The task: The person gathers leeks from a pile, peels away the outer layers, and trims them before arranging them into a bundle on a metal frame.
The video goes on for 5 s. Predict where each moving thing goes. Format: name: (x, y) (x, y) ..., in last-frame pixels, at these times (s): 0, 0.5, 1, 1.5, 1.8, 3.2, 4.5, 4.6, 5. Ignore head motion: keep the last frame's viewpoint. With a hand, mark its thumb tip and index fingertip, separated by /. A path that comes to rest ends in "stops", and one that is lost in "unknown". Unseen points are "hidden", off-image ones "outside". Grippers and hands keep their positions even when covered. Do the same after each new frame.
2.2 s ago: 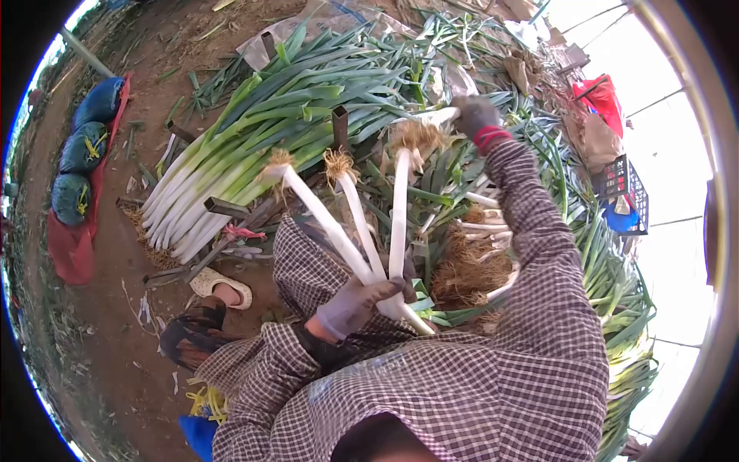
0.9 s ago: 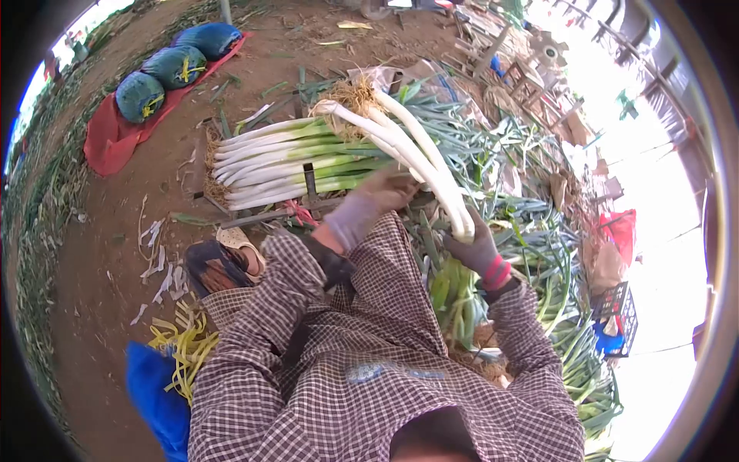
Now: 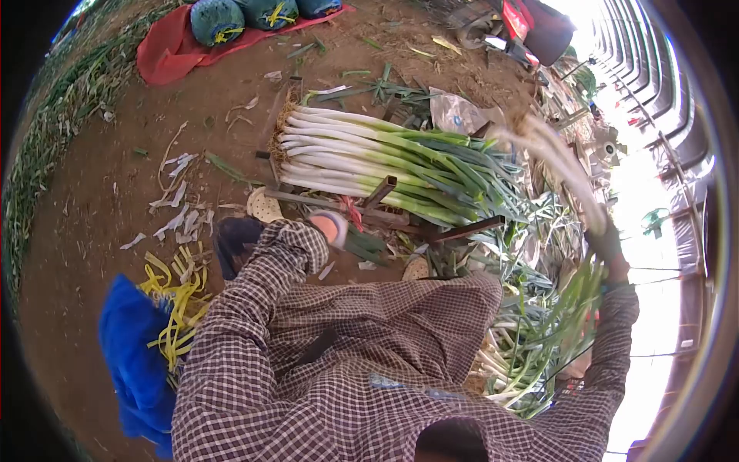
bunch of about four leeks: (589, 206) (370, 126) (387, 132) (403, 133) (403, 133) hidden hidden hidden hidden
pair of leeks: hidden hidden hidden hidden hidden hidden (513, 310) (526, 313) (587, 297)
left hand: (338, 246)/(334, 228) (354, 235)/(356, 235) (352, 226)/(351, 215) (366, 182)/(363, 175) (374, 181)/(372, 172) (505, 225)/(515, 212) (515, 231)/(509, 224) (516, 231)/(510, 223) (574, 304)/(583, 276)
right hand: (587, 233)/(599, 207) (386, 140)/(383, 112) (381, 143)/(388, 111) (462, 143)/(470, 144) (460, 133)/(466, 133) (489, 347)/(486, 344) (514, 314)/(514, 307) (527, 317)/(529, 308) (596, 296)/(604, 276)

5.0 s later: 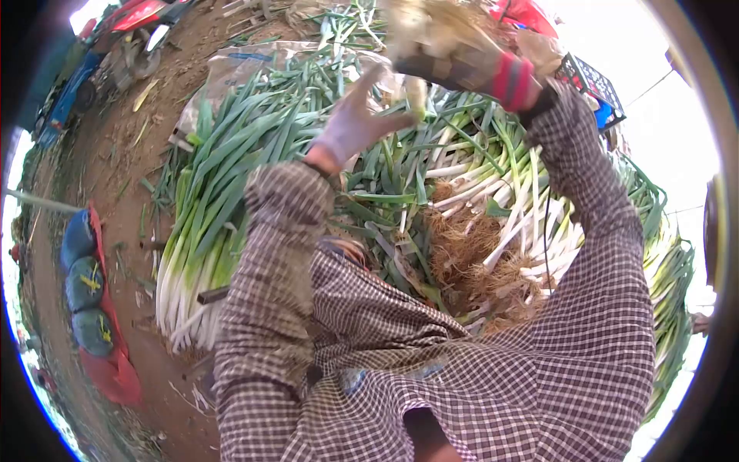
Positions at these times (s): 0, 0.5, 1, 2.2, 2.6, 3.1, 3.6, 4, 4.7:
pair of leeks: (416, 81) (253, 166) (238, 246) (180, 248) (184, 241) hidden hidden hidden hidden
left hand: (412, 118)/(378, 74) (194, 156)/(201, 141) (128, 298)/(127, 289) (215, 361)/(215, 357) (207, 290)/(218, 286) (192, 286)/(200, 281) (199, 287)/(206, 283) (197, 275)/(199, 269) (274, 183)/(271, 180)
right hand: (408, 83)/(382, 43) (315, 210)/(298, 167) (318, 276)/(282, 247) (197, 250)/(173, 244) (235, 243)/(238, 235) (211, 205)/(215, 209) (245, 182)/(236, 187) (217, 206)/(216, 209) (436, 167)/(429, 173)

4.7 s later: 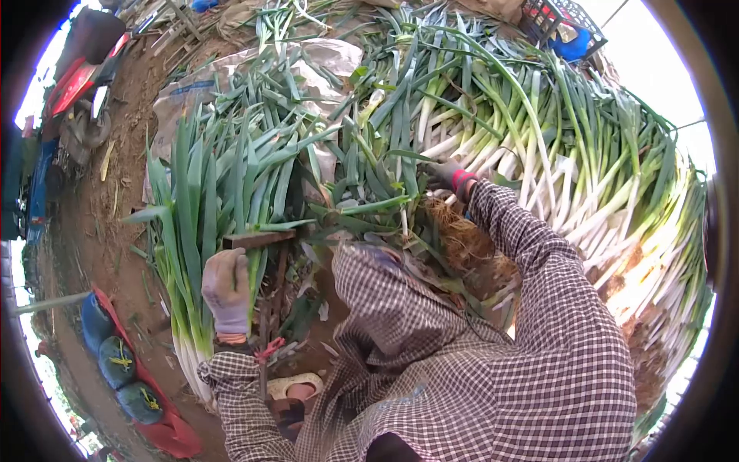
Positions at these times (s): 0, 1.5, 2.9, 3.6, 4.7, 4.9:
handful of loose green leek leaves: (390, 167) (305, 47) (301, 75) (301, 75) hidden hidden
left hand: (240, 257)/(236, 254) (249, 202)/(238, 220) stops
right hand: (425, 154)/(419, 160) (281, 21)/(287, 7) (404, 135)/(398, 135) (408, 140)/(401, 137) unknown

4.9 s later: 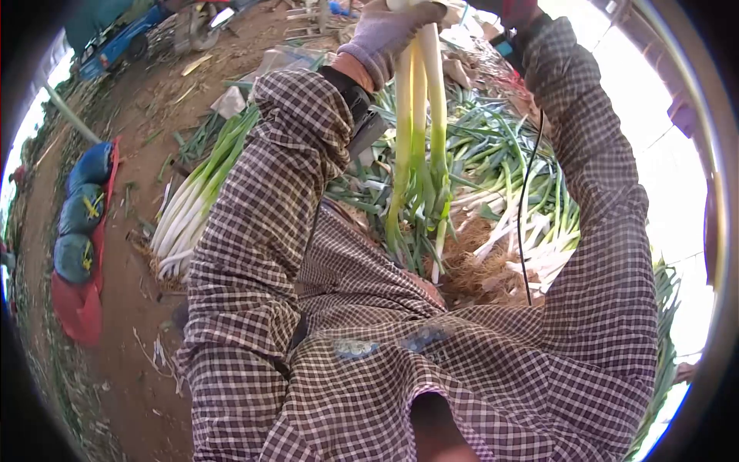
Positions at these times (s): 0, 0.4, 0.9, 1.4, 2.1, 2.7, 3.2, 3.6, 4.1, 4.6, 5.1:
bunch of thick leeks: hidden (341, 87) (264, 107) (234, 168) (285, 162) (305, 154) (235, 73) (195, 188) (193, 182) stops

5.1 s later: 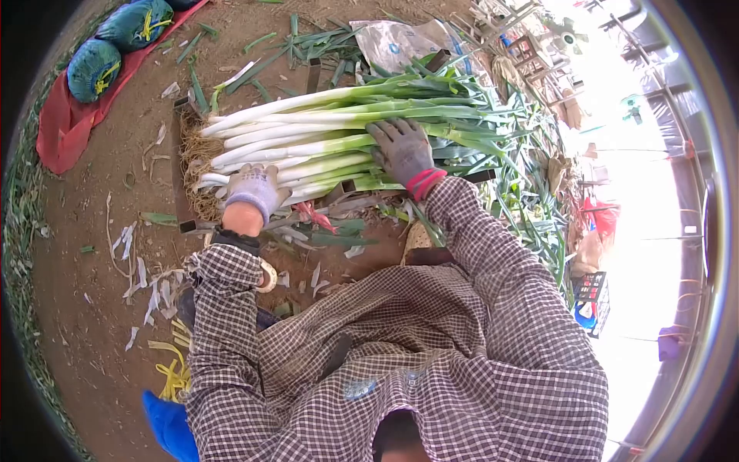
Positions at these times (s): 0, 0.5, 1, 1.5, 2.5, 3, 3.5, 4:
single thick peeled leek: hidden (364, 98) (330, 166) (312, 186) (321, 188) (322, 189) (305, 195) (309, 192)
left hand: (289, 191)/(272, 171) (285, 209)/(270, 195) (308, 195)/(307, 185) (280, 188)/(287, 189) (266, 191)/(268, 198) (261, 194)/(260, 202) (239, 203)/(244, 207) (259, 182)/(260, 201)
right hand: (376, 149)/(372, 125) (414, 107)/(407, 89) (371, 166)/(356, 158) (362, 186)/(348, 178) (366, 193)/(353, 173) (362, 194)/(349, 174) (360, 195)/(352, 179) (378, 112)/(373, 94)

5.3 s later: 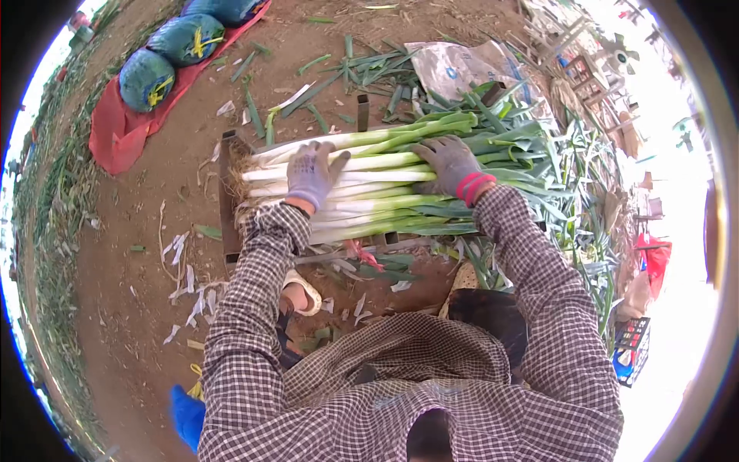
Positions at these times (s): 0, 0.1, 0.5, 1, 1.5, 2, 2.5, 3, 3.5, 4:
single thin leek: hidden hidden (543, 336) (543, 336) (543, 336) (516, 326) hidden hidden hidden hidden
bunch of unpeeled leeks with roots: hidden hidden hidden hidden hidden hidden (555, 276) (560, 276) (576, 279) (542, 325)
left hand: (348, 159)/(330, 148) (352, 142)/(336, 130) (324, 150)/(329, 137) (375, 128)/(369, 117) (557, 216)/(550, 215) (556, 214)/(552, 215) (568, 221)/(563, 223) (566, 221)/(562, 222) (566, 220)/(560, 221) (559, 215)/(553, 217)
right hand: (423, 186)/(416, 147) (421, 183)/(415, 144) (419, 183)/(417, 146) (564, 314)/(565, 311) (562, 321)/(561, 326) (527, 315)/(527, 306) (555, 260)/(549, 276) (562, 269)/(555, 262) (580, 280)/(576, 275) (541, 328)/(531, 327)

